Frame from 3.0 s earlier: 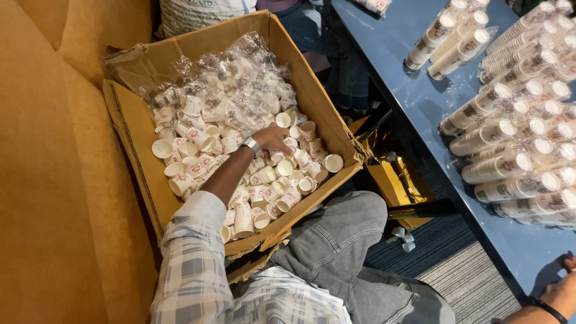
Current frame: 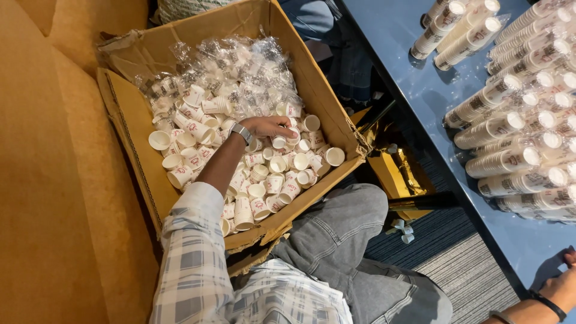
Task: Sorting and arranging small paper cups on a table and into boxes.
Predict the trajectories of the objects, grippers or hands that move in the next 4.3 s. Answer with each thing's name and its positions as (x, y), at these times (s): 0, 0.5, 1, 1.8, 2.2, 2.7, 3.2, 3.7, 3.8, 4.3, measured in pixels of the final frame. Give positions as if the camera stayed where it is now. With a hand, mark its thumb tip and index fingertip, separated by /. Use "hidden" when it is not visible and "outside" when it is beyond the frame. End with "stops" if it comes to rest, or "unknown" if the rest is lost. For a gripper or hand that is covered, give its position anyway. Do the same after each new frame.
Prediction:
stack of nested white paper cups: (290, 131) (281, 129) (284, 133) (291, 99) (315, 87) (342, 98) (552, 216) (533, 241) (536, 241) (543, 258)
small white paper cup with red print: hidden (287, 140) (288, 145) (283, 110) (304, 102) (382, 137) outside outside outside outside
small white paper cup with red print: (279, 142) (271, 140) (272, 142) (267, 111) (290, 110) (319, 115) (504, 207) (497, 232) (496, 233) (486, 249)
left hand: (296, 136)/(289, 135) (288, 132)/(285, 135) (292, 135)/(293, 136) (281, 91)/(292, 85) (296, 82)/(309, 76) (330, 90)/(342, 83) (550, 206)/(562, 202) (536, 237)/(539, 232) (539, 237)/(541, 231) (544, 244)/(535, 246)

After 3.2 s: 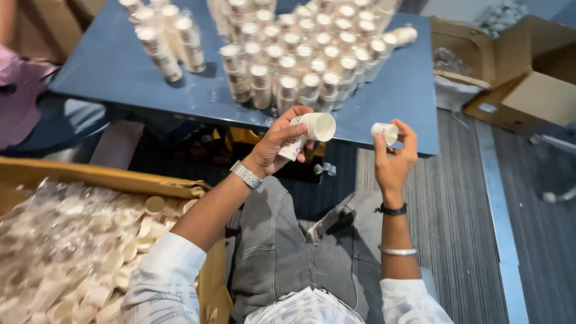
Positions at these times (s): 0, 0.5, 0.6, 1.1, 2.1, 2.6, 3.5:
stack of nested white paper cups: (312, 127) (335, 140) (336, 138) (347, 143) (335, 159) stops
small white paper cup with red print: (384, 133) (388, 123) stops
small white paper cup with red print: (291, 148) (317, 155) (317, 156) (324, 172) (358, 148) (376, 137) hidden
left hand: (302, 126)/(309, 112) (330, 138)/(333, 130) (331, 137)/(333, 129) (334, 139)/(342, 138) (348, 160)/(341, 165) (345, 159)/(338, 167) (340, 145)/(343, 157)
right hand: (377, 134)/(394, 121) (376, 132)/(390, 114) (369, 144)/(378, 129) (348, 149)/(351, 141) (348, 167)/(348, 161) (385, 146)/(387, 142) (354, 152)/(351, 144)

